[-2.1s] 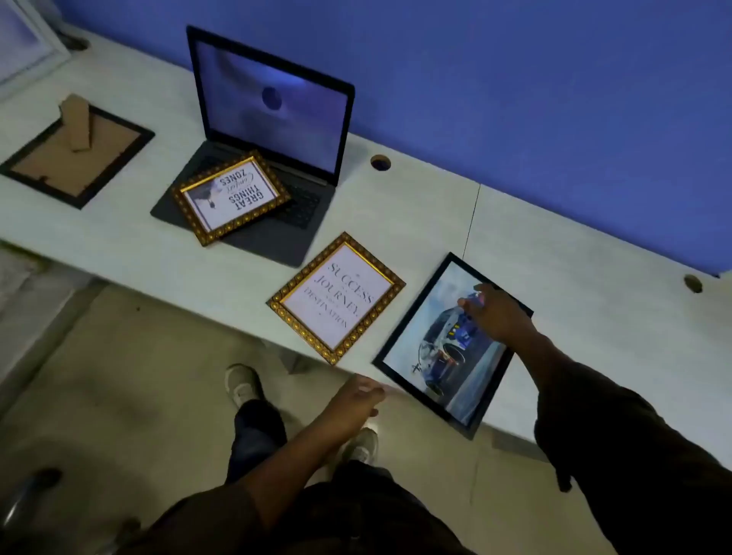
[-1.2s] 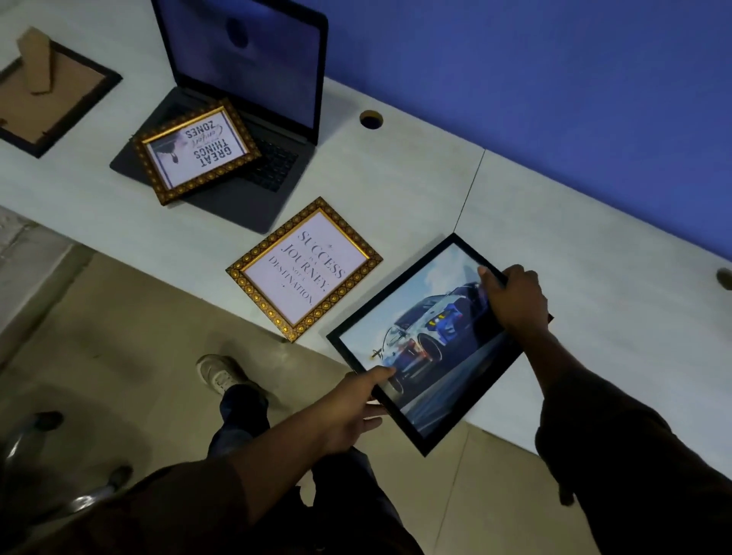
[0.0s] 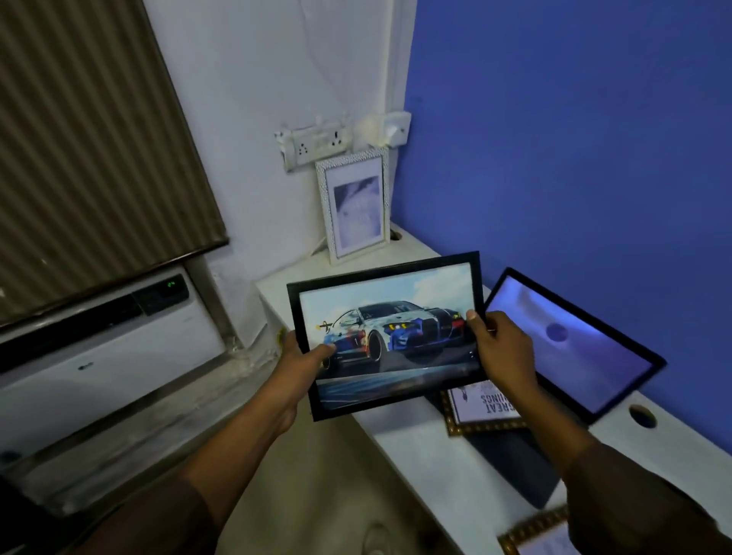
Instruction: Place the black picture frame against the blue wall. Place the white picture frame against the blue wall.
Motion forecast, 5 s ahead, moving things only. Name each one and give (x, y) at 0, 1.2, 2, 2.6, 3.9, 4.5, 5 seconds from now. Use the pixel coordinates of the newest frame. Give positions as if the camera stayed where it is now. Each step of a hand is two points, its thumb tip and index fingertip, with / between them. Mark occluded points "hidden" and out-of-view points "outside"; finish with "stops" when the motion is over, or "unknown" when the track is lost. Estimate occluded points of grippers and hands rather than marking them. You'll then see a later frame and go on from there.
black picture frame with race car photo: (391, 334) (447, 226) (462, 253) (465, 248) (457, 243) stops
white patterned "Small Steps" picture frame: (356, 206) (356, 206) (356, 206) (356, 206) (356, 206) (355, 206) (373, 201)
left hand: (331, 341)/(314, 327) (413, 193)/(407, 193) (432, 217)/(423, 215) (435, 216)/(429, 214) (381, 233)/(370, 240) (331, 230)/(330, 230) (331, 212)/(336, 212)
right hand: (474, 310)/(474, 326) (487, 222)/(495, 234) (490, 245)/(494, 261) (496, 237)/(511, 247) (433, 216)/(451, 210) (381, 201)/(389, 190) (399, 211)/(404, 198)

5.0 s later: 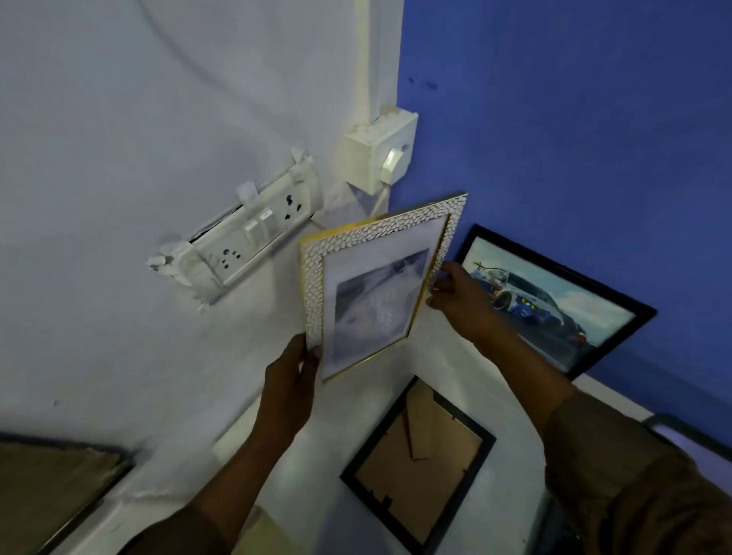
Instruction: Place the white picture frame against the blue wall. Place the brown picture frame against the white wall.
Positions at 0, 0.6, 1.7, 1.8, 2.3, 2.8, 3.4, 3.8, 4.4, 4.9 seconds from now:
white patterned "Small Steps" picture frame: (377, 288) outside hidden hidden outside outside outside outside outside outside
left hand: (313, 350)/(322, 346) outside/(677, 425) outside outside outside outside outside outside outside outside
right hand: (429, 306)/(430, 275) outside unknown

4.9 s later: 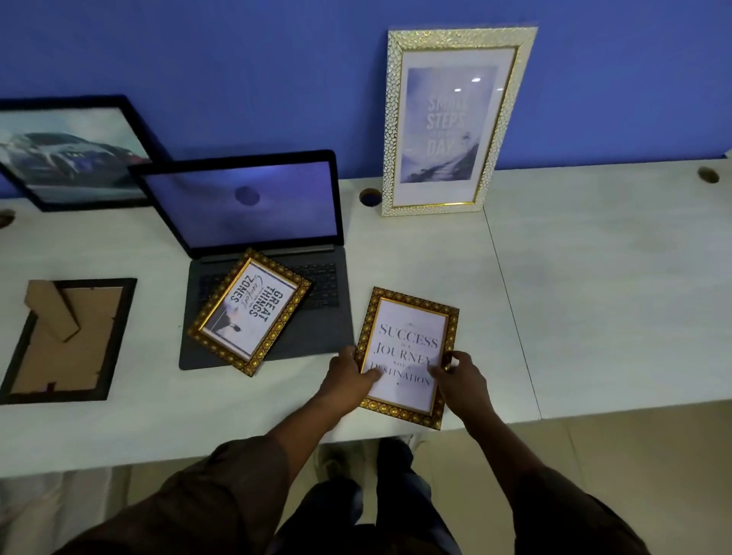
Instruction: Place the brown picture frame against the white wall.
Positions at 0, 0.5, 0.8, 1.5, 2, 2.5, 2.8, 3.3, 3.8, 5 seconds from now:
brown-gold "Success is a Journey" picture frame: (405, 357) (404, 362) (410, 364) (252, 322) (1, 355) outside outside outside outside outside
left hand: (384, 368)/(364, 356) (390, 357)/(375, 363) (391, 366)/(388, 364) (164, 397)/(169, 373) outside outside outside outside outside outside
right hand: (430, 364)/(448, 357) (445, 357)/(453, 358) (461, 357)/(457, 360) (288, 321)/(282, 311) (1, 332)/(2, 321) outside outside outside outside (69, 335)/(93, 312)

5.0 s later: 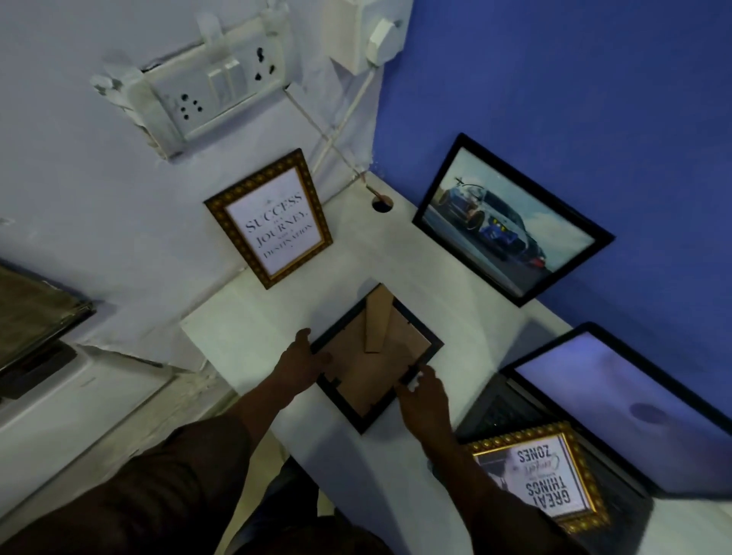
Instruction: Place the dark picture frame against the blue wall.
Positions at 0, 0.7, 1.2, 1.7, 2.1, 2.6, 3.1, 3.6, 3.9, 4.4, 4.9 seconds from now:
dark "Stay Focused" picture frame: (373, 357) (366, 335) (412, 321) (525, 456) (563, 484) (611, 533) outside outside outside outside outside
left hand: (332, 356)/(308, 330) (334, 327)/(343, 324) (374, 323)/(366, 323) (482, 443)/(491, 434) (545, 488)/(595, 453) (599, 508)/(602, 525) outside outside outside outside outside
right hand: (397, 381)/(413, 364) (388, 352)/(399, 351) (483, 334)/(486, 332) (555, 432)/(528, 437) (637, 538)/(600, 506) outside outside outside outside outside outside

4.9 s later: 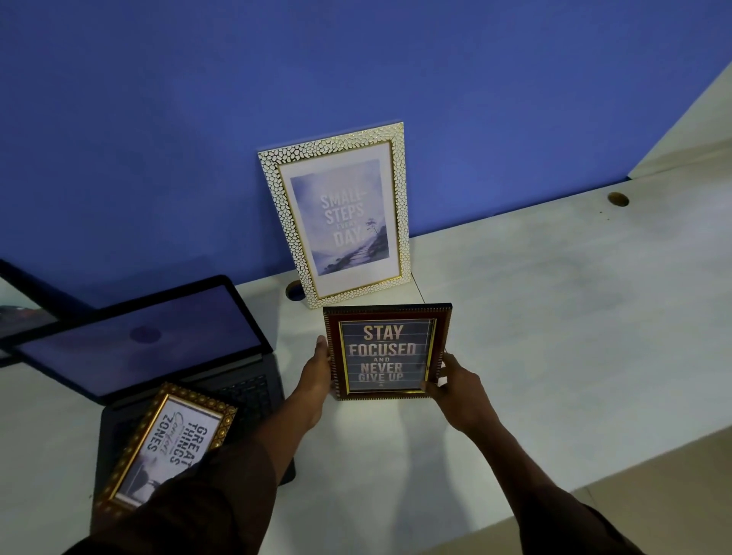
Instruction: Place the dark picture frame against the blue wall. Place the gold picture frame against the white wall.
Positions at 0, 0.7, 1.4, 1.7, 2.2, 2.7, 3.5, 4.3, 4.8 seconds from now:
gold "Great Things" picture frame: (168, 451) (168, 451) (177, 456) (182, 454) (185, 456) (41, 531) outside outside outside
left hand: (322, 339)/(351, 351) (243, 413)/(260, 409) (48, 542)/(68, 526) (83, 502)/(94, 503) (96, 469)/(110, 488) outside outside outside outside
right hand: (420, 382)/(430, 356) (357, 449)/(388, 417) (175, 526)/(205, 488) (181, 502)/(195, 486) (166, 489)/(182, 462) (6, 516)/outside outside outside outside

